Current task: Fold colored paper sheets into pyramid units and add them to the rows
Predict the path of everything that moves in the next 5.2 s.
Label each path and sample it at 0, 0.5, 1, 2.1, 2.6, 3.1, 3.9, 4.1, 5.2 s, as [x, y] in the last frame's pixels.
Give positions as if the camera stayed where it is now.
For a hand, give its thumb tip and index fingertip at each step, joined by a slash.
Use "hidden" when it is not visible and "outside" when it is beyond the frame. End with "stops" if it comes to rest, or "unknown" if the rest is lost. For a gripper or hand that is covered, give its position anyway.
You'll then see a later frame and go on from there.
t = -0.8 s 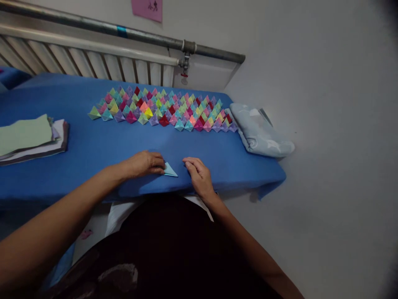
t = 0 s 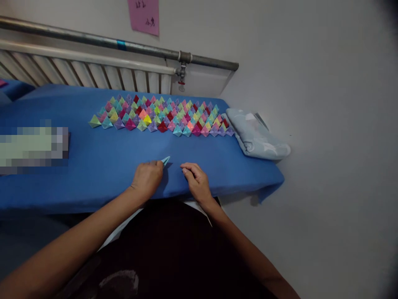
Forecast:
light blue folded origami paper: [165, 161] [163, 160] [161, 157] [160, 164] [162, 163] [163, 167] [158, 171] [160, 172] [151, 180]
left hand: [159, 167]/[158, 170] [158, 166]/[158, 170] [157, 161]/[156, 157] [156, 161]/[156, 157] [156, 164]/[159, 159] [156, 170]/[159, 164] [156, 172]/[155, 164] [155, 173]/[155, 165] [145, 164]/[149, 167]
right hand: [184, 169]/[179, 168] [165, 165]/[164, 160] [165, 161]/[162, 163] [168, 164]/[158, 158] [171, 163]/[159, 158] [173, 166]/[161, 163] [163, 170]/[160, 170] [164, 171]/[162, 172] [156, 173]/[157, 179]

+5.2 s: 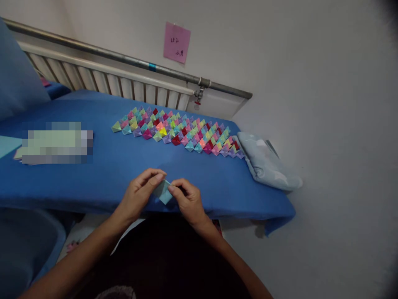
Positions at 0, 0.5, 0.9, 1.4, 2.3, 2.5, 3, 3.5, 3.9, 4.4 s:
left hand: [161, 175]/[163, 178] [168, 180]/[166, 184] [167, 180]/[166, 185] [167, 182]/[170, 184] [169, 196]/[171, 186] [169, 198]/[172, 187] [164, 209]/[170, 191] [167, 208]/[173, 192] [171, 206]/[173, 189] [163, 205]/[168, 193]
right hand: [170, 186]/[168, 192] [171, 185]/[170, 190] [173, 184]/[172, 186] [172, 188]/[171, 190] [171, 201]/[170, 190] [170, 206]/[169, 194] [173, 211]/[169, 195] [175, 209]/[168, 194] [175, 210]/[167, 195] [169, 211]/[168, 196]

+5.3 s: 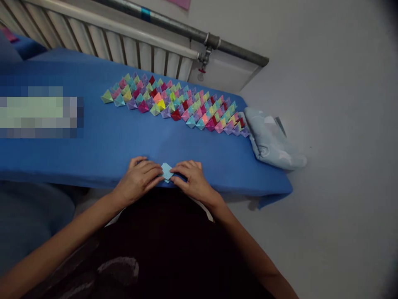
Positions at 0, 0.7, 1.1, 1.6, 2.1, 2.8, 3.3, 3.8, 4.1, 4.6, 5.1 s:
left hand: [163, 177]/[163, 174] [160, 177]/[167, 173] [164, 174]/[167, 172] [165, 169]/[164, 172] [165, 164]/[162, 172] [163, 165]/[158, 171] [162, 166]/[153, 171] [160, 177]/[166, 172] [163, 175]/[164, 174] [164, 167]/[170, 165] [163, 168]/[162, 166]
right hand: [171, 177]/[169, 173] [173, 174]/[168, 173] [173, 172]/[171, 172] [173, 167]/[173, 173] [172, 165]/[173, 171] [171, 165]/[173, 171] [171, 166]/[175, 172] [171, 166]/[175, 171] [173, 167]/[176, 171] [176, 169]/[178, 170] [182, 163]/[183, 163]

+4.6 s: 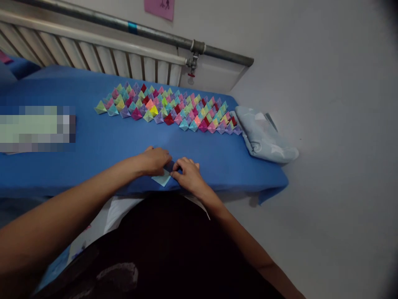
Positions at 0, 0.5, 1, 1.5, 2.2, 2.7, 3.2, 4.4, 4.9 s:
light blue folded origami paper: [162, 178] [160, 173] [168, 164] [167, 165] [164, 173] [165, 175] [165, 174] [165, 171] [165, 170]
left hand: [160, 170]/[166, 168] [159, 171]/[157, 169] [165, 165]/[158, 164] [160, 165]/[163, 167] [156, 176]/[163, 176] [155, 178]/[163, 179] [162, 182]/[167, 177] [162, 168]/[164, 161] [163, 166]/[164, 160]
right hand: [172, 171]/[174, 172] [177, 165]/[178, 164] [166, 169]/[167, 170] [171, 167]/[168, 168] [168, 178]/[165, 176] [170, 181]/[167, 173] [168, 179]/[167, 176] [169, 170]/[170, 174] [170, 168]/[170, 172]

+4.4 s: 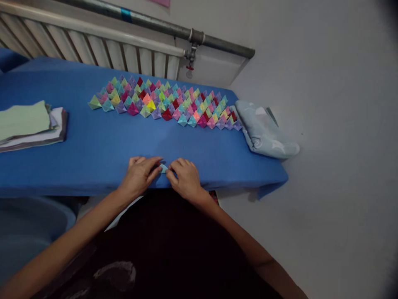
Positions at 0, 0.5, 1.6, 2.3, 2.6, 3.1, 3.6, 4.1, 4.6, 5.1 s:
left hand: [160, 166]/[163, 159] [161, 164]/[163, 158] [154, 177]/[157, 171] [154, 176]/[159, 171] [162, 179]/[164, 171] [162, 179]/[164, 171] [148, 173]/[149, 170] [150, 172]/[151, 174] [148, 181]/[155, 174] [148, 182]/[154, 175]
right hand: [168, 168]/[169, 172] [169, 166]/[169, 170] [169, 166]/[169, 169] [169, 166]/[169, 170] [168, 167]/[172, 171] [177, 165]/[176, 166] [162, 168]/[162, 168] [158, 169]/[161, 169] [157, 169]/[160, 168] [170, 170]/[172, 168]

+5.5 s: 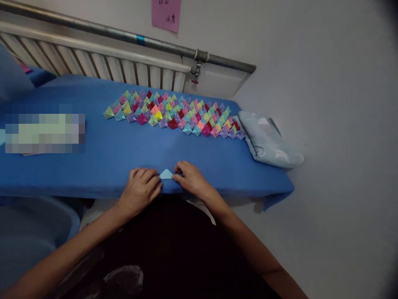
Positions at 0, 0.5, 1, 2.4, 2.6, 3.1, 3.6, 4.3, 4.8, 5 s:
left hand: [160, 183]/[163, 178] [167, 174]/[168, 176] [165, 172]/[169, 170] [167, 171]/[163, 165] [167, 176]/[164, 165] [172, 182]/[165, 186] [171, 183]/[159, 190] [170, 177]/[160, 184] [168, 172]/[164, 179] [169, 171]/[164, 180]
right hand: [174, 176]/[175, 175] [181, 169]/[182, 169] [170, 171]/[171, 161] [177, 176]/[166, 173] [177, 171]/[171, 169] [171, 169]/[172, 174] [169, 172]/[172, 177] [169, 173]/[174, 181] [172, 175]/[177, 182] [173, 174]/[174, 169]

